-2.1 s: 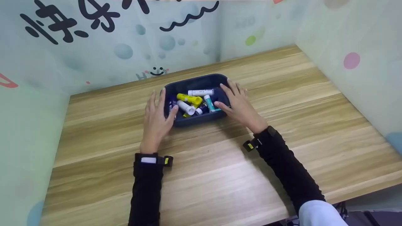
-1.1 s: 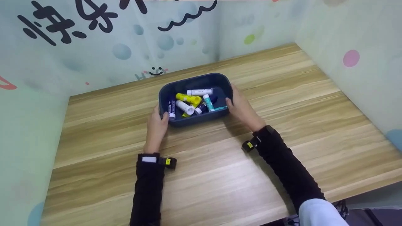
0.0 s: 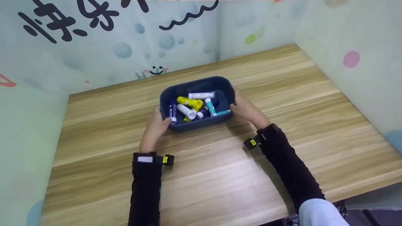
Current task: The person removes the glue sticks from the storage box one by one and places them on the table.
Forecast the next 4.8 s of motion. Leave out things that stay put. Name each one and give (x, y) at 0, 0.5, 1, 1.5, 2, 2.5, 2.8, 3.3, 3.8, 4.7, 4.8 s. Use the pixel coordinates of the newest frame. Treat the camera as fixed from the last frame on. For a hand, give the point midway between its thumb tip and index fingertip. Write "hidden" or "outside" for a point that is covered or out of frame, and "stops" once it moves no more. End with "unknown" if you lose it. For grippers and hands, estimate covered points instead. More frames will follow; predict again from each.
dark blue storage box: (197, 104) (198, 108) (199, 112) (200, 115) (201, 117) stops
teal glue stick: (210, 107) (210, 107) (210, 107) (210, 107) (210, 107) (210, 107) (210, 107) (210, 107) (210, 107) (217, 126) (216, 126)
left hand: (164, 108) (163, 113) (164, 118) (165, 121) (165, 123) (164, 113) (163, 106) (163, 110) stops
right hand: (231, 90) (233, 95) (234, 99) (237, 101) (238, 102) (231, 93) (219, 95) (215, 108) (212, 111) (208, 121) (208, 122)

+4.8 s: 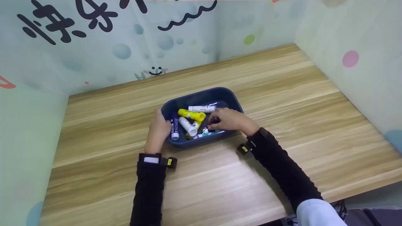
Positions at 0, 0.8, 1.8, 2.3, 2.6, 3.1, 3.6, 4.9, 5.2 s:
teal glue stick: (214, 126) (215, 127) (227, 104) (249, 103) (254, 106) (251, 101) (248, 105) (246, 111) (246, 111)
right hand: (208, 122) (208, 122) (219, 101) (243, 94) (247, 97) (247, 83) (248, 98) (243, 92) (232, 88)

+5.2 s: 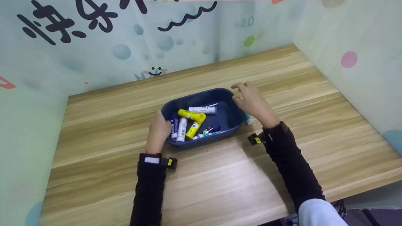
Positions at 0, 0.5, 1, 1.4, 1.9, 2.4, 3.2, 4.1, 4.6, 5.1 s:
dark purple glue stick: (210, 131) (210, 131) (210, 131) (210, 131) (209, 130) (210, 128) (223, 110) (248, 91) (249, 102) (253, 112)
right hand: (232, 89) (212, 107) (209, 112) (209, 123) (213, 125) (212, 120) (219, 89) (239, 84) (243, 95) (243, 99)

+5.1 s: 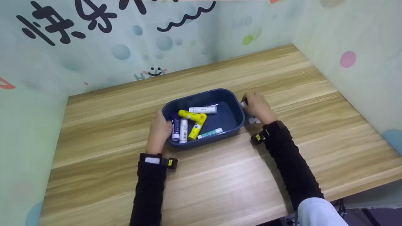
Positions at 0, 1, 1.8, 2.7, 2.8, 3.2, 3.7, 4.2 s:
teal glue stick: (210, 133) (210, 133) (210, 133) (210, 133) (210, 133) (211, 134) (207, 132) (214, 113)
right hand: (242, 99) (243, 99) (236, 87) (207, 125) (207, 126) (213, 127) (209, 125) (213, 99)

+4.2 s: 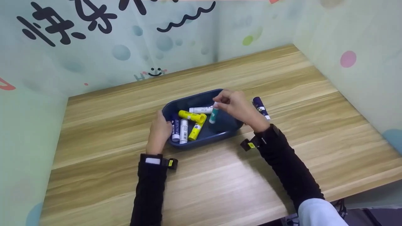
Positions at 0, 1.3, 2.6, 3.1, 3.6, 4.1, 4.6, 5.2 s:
dark purple glue stick: (261, 109) (261, 109) (254, 111) (249, 113) stops
teal glue stick: (214, 113) (248, 95) hidden (257, 117) (256, 117) (254, 112) stops
right hand: (213, 100) (240, 91) (246, 98) (244, 102) (243, 100) (240, 90) (210, 104) (201, 118)

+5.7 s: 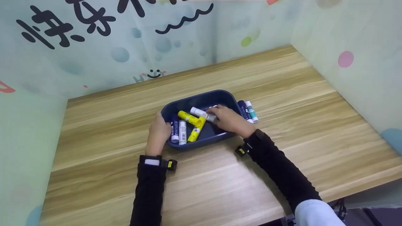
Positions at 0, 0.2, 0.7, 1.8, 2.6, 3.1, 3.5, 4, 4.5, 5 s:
white glue stick: (204, 115) (203, 115) (202, 111) (235, 99) (250, 93) (252, 109) (253, 111) (258, 120) hidden hidden
right hand: (209, 113) (210, 117) (210, 106) (231, 78) (241, 90) (242, 99) (242, 99) (237, 97) (236, 101) (237, 102)

